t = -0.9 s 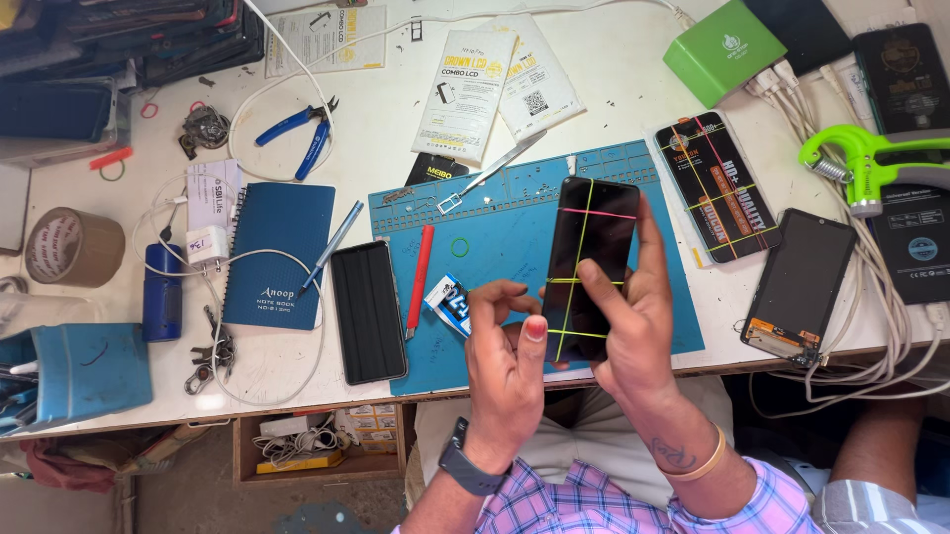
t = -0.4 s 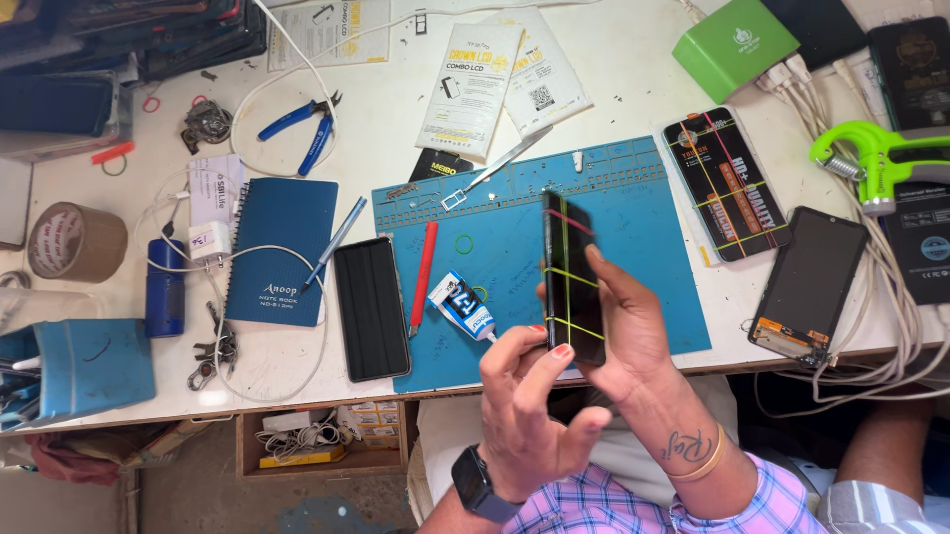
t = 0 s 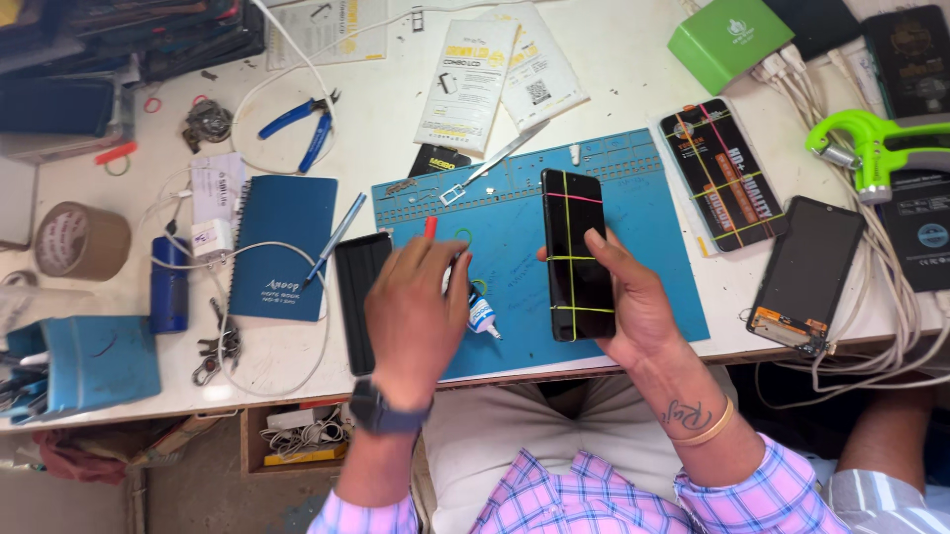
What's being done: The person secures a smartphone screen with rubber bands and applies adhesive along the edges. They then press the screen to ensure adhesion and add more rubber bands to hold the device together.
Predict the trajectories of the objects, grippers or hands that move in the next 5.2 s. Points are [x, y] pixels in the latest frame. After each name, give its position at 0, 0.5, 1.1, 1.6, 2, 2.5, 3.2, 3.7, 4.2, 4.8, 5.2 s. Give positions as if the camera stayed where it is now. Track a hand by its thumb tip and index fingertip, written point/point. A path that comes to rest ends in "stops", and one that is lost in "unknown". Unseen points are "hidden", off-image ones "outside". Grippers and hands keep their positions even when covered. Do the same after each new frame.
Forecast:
black smartphone wrapped in rubber bands: [577, 255] [573, 253] [681, 311] [569, 348] [571, 324] [563, 274] [601, 259] [588, 263] [551, 257] [537, 276] [521, 281]
green rubber band: [463, 237] [478, 279] [502, 345] [450, 283] [470, 294] [471, 292] [590, 255] [578, 259] [553, 268] [536, 290] [532, 276]
red craft knife: [429, 230] [429, 230] [429, 230] [429, 230] [429, 230] [429, 230] [429, 230] [429, 230] [429, 230] [405, 242] [408, 267]
left hand: [464, 262]/[462, 255] [480, 238]/[474, 239] [327, 348]/[349, 371] [436, 295]/[457, 268] [481, 306]/[493, 312] [494, 296]/[475, 269] [536, 299]/[556, 296] [544, 323]/[543, 310] [481, 247]/[491, 241] [478, 259]/[473, 227] [476, 248]/[513, 229]
right hand: [592, 233]/[561, 221] [549, 266]/[560, 215] [672, 357]/[646, 284] [575, 387]/[521, 304] [613, 271]/[554, 248] [552, 271]/[546, 232] [603, 244]/[594, 217] [651, 236]/[597, 223] [583, 310]/[607, 200] [558, 321]/[582, 235] [534, 324]/[566, 288]

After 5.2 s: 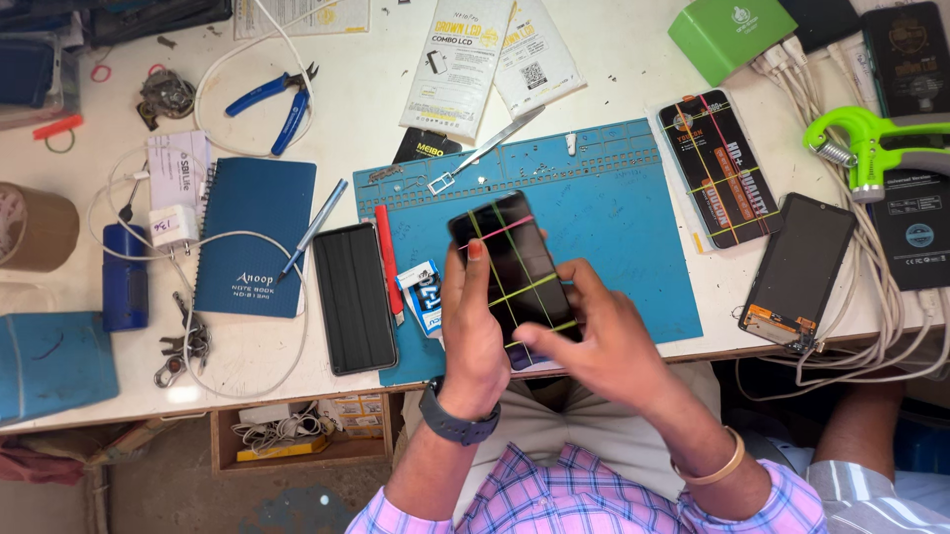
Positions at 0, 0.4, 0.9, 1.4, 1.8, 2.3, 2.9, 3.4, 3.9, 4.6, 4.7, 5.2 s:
black smartphone wrapped in rubber bands: [515, 277] [553, 312] [550, 314] [552, 314] [532, 288] [534, 290] [536, 292] [547, 281] [561, 261] [561, 259] [561, 260] [555, 268]
green rubber band: [528, 273] [567, 312] [563, 314] [567, 315] [549, 286] [552, 284] [552, 286] [564, 278] [577, 263] [578, 260] [578, 261] [571, 269]
left hand: [471, 244]/[507, 223] [505, 248]/[544, 236] [505, 243]/[569, 259] [510, 242]/[574, 257] [479, 245]/[519, 227] [430, 182]/[487, 224] [430, 178]/[466, 234] [478, 189]/[490, 193] [522, 356]/[509, 345] [525, 359]/[521, 350] [530, 364]/[523, 357] [412, 242]/[393, 220]
right hand: [527, 322]/[559, 284] [619, 164]/[572, 221] [609, 162]/[590, 228] [610, 164]/[584, 228] [580, 217]/[547, 200] [523, 293]/[531, 234] [531, 277]/[530, 240] [549, 260]/[544, 228] [576, 236]/[568, 208] [589, 231]/[572, 208] [591, 233]/[571, 210] [599, 236]/[567, 213]

